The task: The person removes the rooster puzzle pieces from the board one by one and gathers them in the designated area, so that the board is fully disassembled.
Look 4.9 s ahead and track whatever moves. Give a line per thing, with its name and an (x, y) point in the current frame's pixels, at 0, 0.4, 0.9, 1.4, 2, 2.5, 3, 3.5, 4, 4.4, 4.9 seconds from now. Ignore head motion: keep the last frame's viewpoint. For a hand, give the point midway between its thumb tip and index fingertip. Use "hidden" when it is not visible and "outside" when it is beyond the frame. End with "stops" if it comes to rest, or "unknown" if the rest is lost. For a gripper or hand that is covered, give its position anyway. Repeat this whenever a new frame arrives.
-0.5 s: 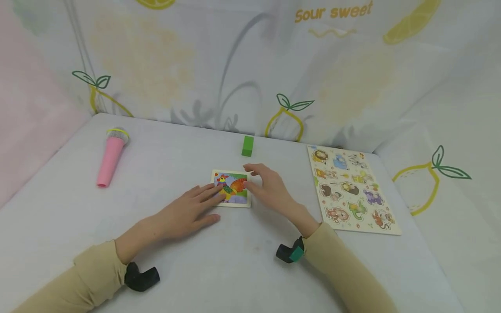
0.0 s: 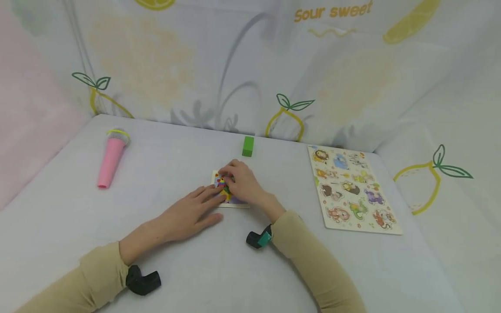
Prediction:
small wooden rooster puzzle board: (231, 189) (231, 189) (231, 189) (231, 189) (231, 189) (231, 189) (231, 189) (230, 189) (227, 189) (219, 188) (218, 188)
rooster head puzzle piece: (220, 180) (220, 180) (220, 180) (220, 180) (220, 178) (222, 176) (223, 178) (231, 172) (252, 174) (253, 177) (253, 180)
right hand: (216, 176) (218, 177) (218, 178) (218, 177) (217, 176) (216, 175) (218, 174) (226, 170) (248, 171) (250, 174) (248, 177)

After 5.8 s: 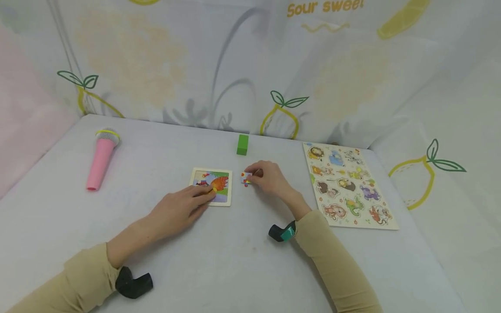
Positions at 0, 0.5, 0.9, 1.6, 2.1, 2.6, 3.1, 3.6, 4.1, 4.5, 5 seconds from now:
right hand: (242, 176) (243, 174) (243, 173) (242, 174) (243, 173) (243, 173) (242, 175) (243, 175) (243, 175) (240, 163) (211, 168)

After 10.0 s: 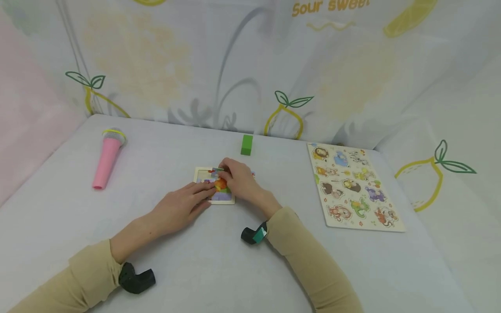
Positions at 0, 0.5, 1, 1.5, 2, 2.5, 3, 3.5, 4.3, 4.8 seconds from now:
light blue puzzle piece: (217, 171) (234, 174) (264, 172) stops
right hand: (214, 173) (231, 171) (263, 168) (264, 173) stops

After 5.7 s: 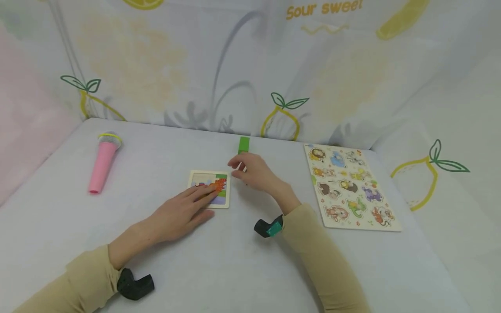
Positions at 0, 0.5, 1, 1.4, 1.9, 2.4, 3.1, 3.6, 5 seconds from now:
green and orange puzzle piece: (221, 180) (221, 180) (221, 180) (221, 180) (221, 180) (221, 180) (222, 178) (222, 177) (276, 169)
right hand: (226, 171) (218, 178) (215, 181) (216, 181) (217, 179) (216, 179) (216, 179) (214, 178) (270, 166)

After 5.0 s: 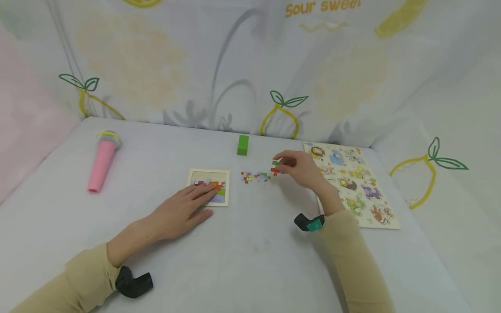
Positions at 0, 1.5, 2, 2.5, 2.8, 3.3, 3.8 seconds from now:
green and orange puzzle piece: (276, 168) (277, 178) stops
left hand: (210, 202) (210, 202) (208, 200) (201, 200) (190, 204) stops
right hand: (270, 165) (275, 173) stops

